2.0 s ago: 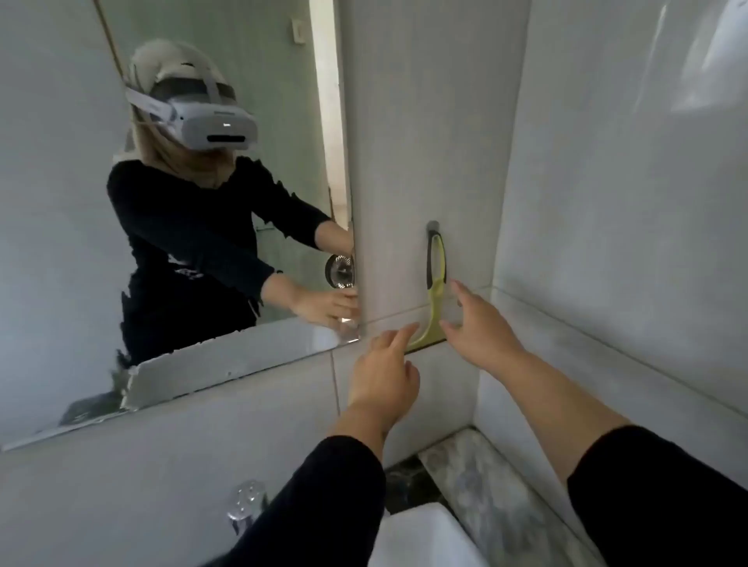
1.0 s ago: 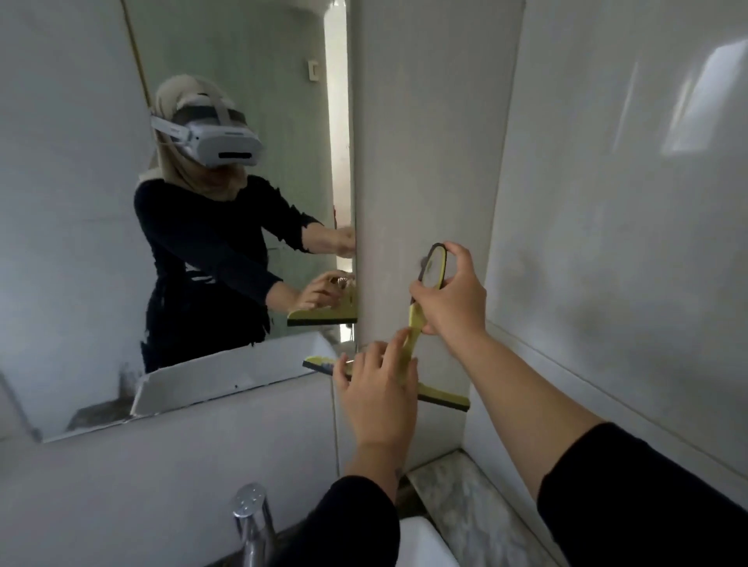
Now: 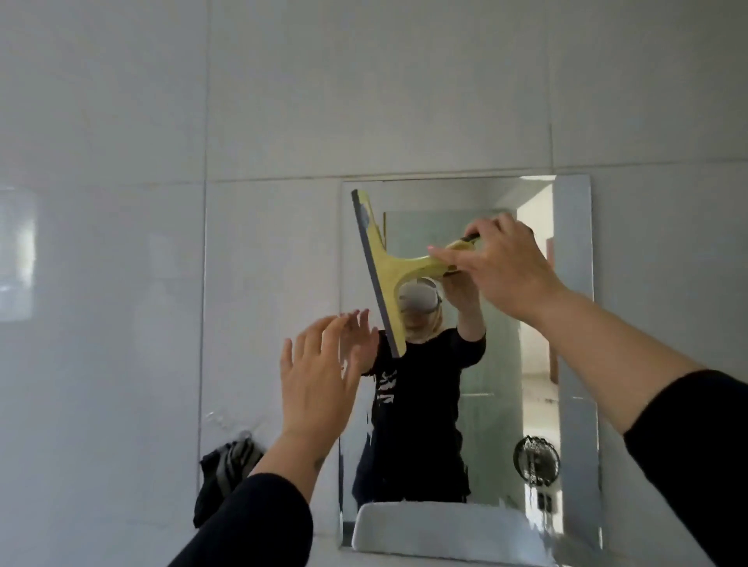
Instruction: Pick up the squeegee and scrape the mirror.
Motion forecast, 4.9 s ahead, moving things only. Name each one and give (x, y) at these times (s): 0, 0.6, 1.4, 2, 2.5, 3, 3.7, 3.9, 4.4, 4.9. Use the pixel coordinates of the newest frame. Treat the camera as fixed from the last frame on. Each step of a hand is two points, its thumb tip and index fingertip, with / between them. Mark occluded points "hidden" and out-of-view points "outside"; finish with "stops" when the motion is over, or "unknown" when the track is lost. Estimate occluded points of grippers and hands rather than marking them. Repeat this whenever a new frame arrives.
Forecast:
yellow squeegee: (409, 269) (369, 212) (466, 200) (565, 228) (504, 269) (406, 282) (515, 300) (545, 315) (515, 360) (424, 368)
left hand: (357, 346)/(347, 319) (384, 368)/(371, 320) (386, 372)/(371, 322) (379, 380)/(369, 330) (386, 378)/(371, 330) (388, 379)/(361, 336) (416, 403)/(383, 353) (418, 413)/(384, 355) (404, 411)/(379, 355) (360, 417)/(333, 365)
right hand: (471, 267)/(433, 248) (398, 213)/(374, 194) (511, 214)/(474, 184) (566, 269)/(572, 224) (475, 293)/(508, 263) (409, 318)/(409, 275) (564, 338)/(523, 288) (566, 360)/(554, 308) (490, 388)/(519, 354) (411, 413)/(425, 365)

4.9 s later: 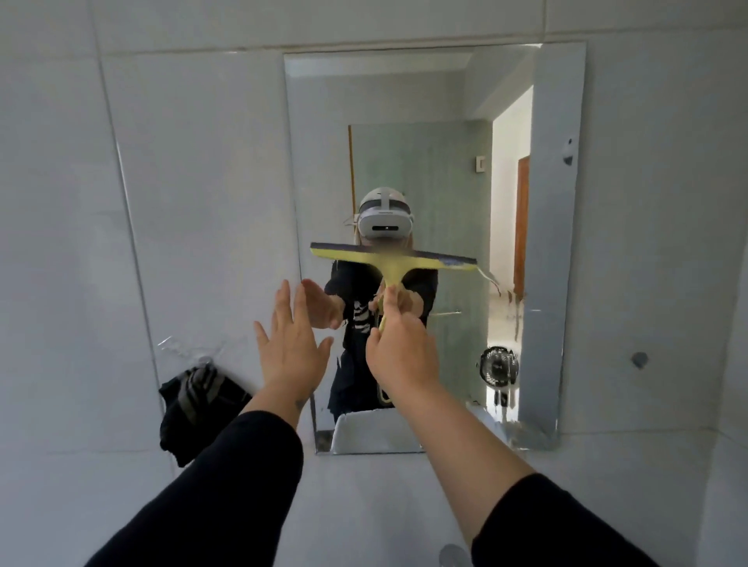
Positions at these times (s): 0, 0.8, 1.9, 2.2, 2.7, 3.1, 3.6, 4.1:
yellow squeegee: (393, 277) (488, 292) (426, 359) (393, 361) (411, 375) (495, 375) (508, 425) (410, 440)
left hand: (327, 332)/(293, 281) (352, 293)/(363, 242) (345, 280)/(350, 240) (337, 283)/(341, 239) (358, 301)/(351, 245) stops
right hand: (379, 324)/(394, 275) (537, 341)/(500, 286) (400, 396)/(428, 355) (375, 406)/(394, 358) (462, 412)/(417, 361) (533, 429)/(504, 369) (488, 467)/(508, 422) (383, 480)/(410, 436)

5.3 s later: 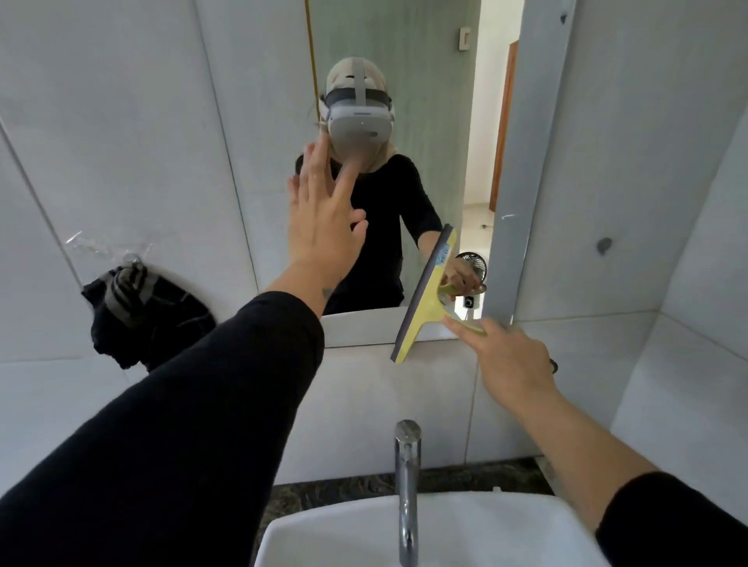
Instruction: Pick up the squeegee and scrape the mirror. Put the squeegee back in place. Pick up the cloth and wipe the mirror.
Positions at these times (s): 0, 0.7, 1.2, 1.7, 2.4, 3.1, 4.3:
yellow squeegee: (442, 313) (500, 338) (517, 385) (583, 370) (596, 341) (599, 334) (581, 331)
left hand: (362, 214)/(357, 150) (398, 280)/(407, 219) (409, 282)/(409, 219) (498, 291)/(472, 264) (480, 300)/(452, 287) (536, 369)/(507, 351) (222, 321)/(224, 296)
right hand: (497, 347)/(446, 305) (512, 381)/(502, 331) (551, 421)/(541, 357) (638, 339)/(562, 322) (606, 267)/(684, 231) (581, 281)/(606, 252) (287, 303)/(287, 269)

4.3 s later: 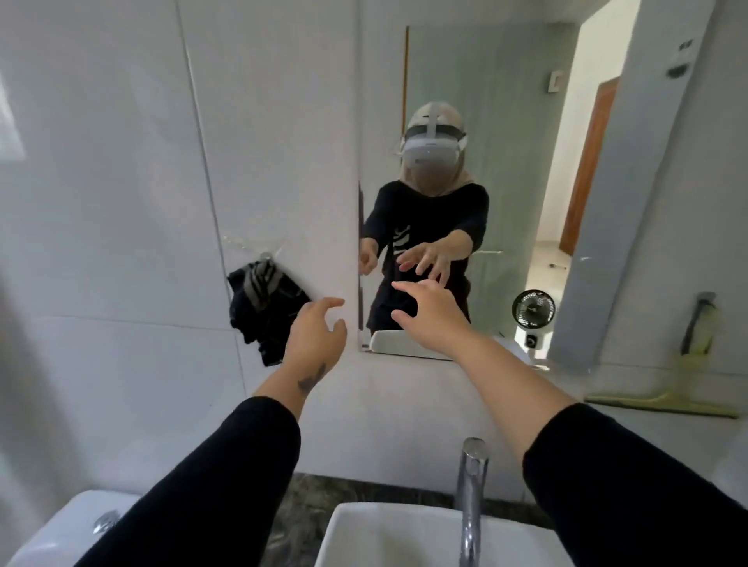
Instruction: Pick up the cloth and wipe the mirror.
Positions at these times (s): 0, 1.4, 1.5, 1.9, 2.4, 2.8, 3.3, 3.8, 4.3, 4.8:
black striped cloth: (267, 306) (392, 88) (409, 95) (409, 132) (406, 136) (383, 64) (430, 46) (593, 31) (583, 89) (426, 103)
left hand: (340, 316)/(341, 296) (383, 59)/outside (399, 52)/outside (403, 86)/(391, 19) (378, 101)/(335, 42) (363, 96)/(324, 46) (402, 115)/(357, 61) (416, 132)/(367, 70) (413, 135)/(365, 73) (375, 99)/(349, 57)
right hand: (392, 309)/(394, 280) (420, 28)/outside (435, 22)/outside (424, 62)/(404, 20) (379, 70)/(368, 21) (348, 2)/outside outside outside (610, 19)/outside (412, 49)/outside

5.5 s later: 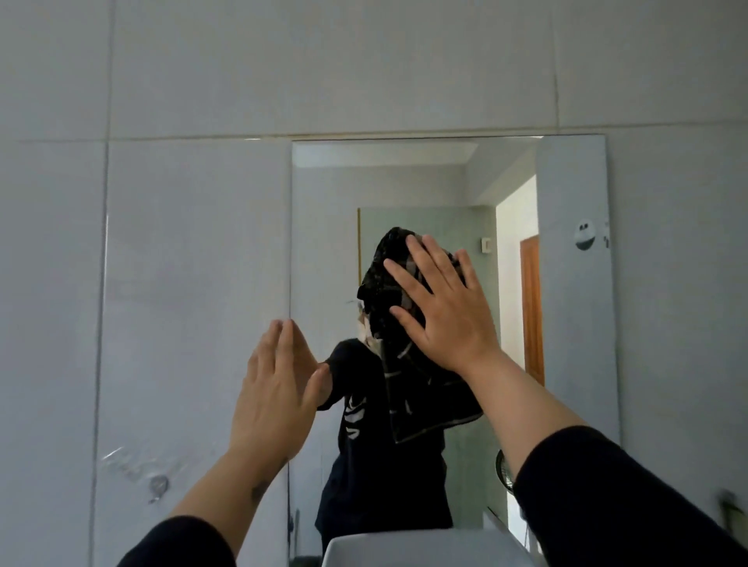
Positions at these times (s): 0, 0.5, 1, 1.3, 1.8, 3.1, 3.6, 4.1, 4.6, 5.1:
black striped cloth: (415, 345) (552, 364) (451, 381) (345, 419) (383, 478) (377, 520) outside outside outside outside
left hand: (321, 362)/(284, 315) (323, 375)/(283, 320) (318, 367)/(283, 318) (286, 352)/(275, 319) (306, 446)/(288, 389) (285, 471)/(279, 419) outside/(283, 516) outside/(285, 517) outside/(284, 515) outside/(239, 543)
right hand: (395, 303)/(392, 258) (560, 319)/(571, 278) (433, 338)/(434, 292) (316, 377)/(309, 330) (360, 449)/(346, 403) (351, 498)/(341, 446) outside/(348, 531) outside/(550, 522) outside/(393, 512) outside/(257, 549)

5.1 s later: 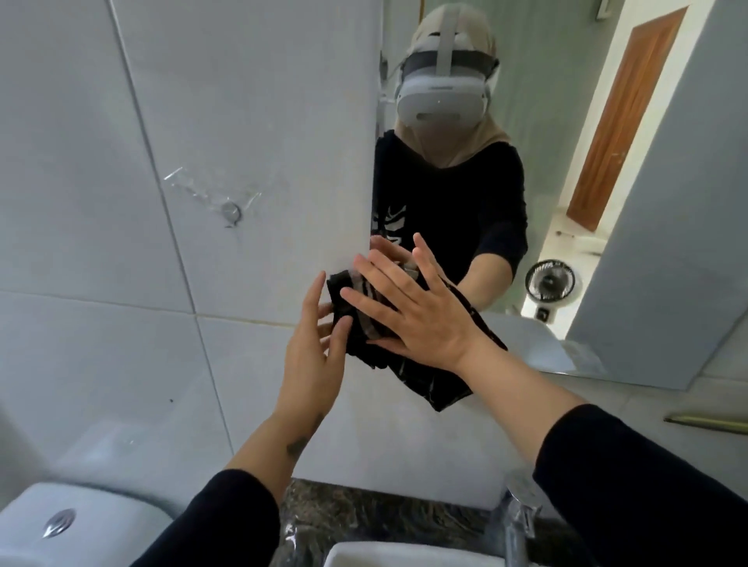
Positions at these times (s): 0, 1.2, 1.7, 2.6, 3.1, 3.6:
black striped cloth: (403, 339) (233, 285) (224, 278) (239, 282) (234, 279) (245, 262)
left hand: (348, 316)/(325, 270) (195, 248)/(212, 208) (173, 233)/(188, 203) (179, 271)/(207, 222) (203, 248)/(206, 218) (176, 269)/(202, 205)
right hand: (365, 325)/(343, 277) (256, 257)/(244, 217) (269, 240)/(250, 211) (250, 229)/(224, 205) (266, 242)/(249, 210) (249, 237)/(228, 197)

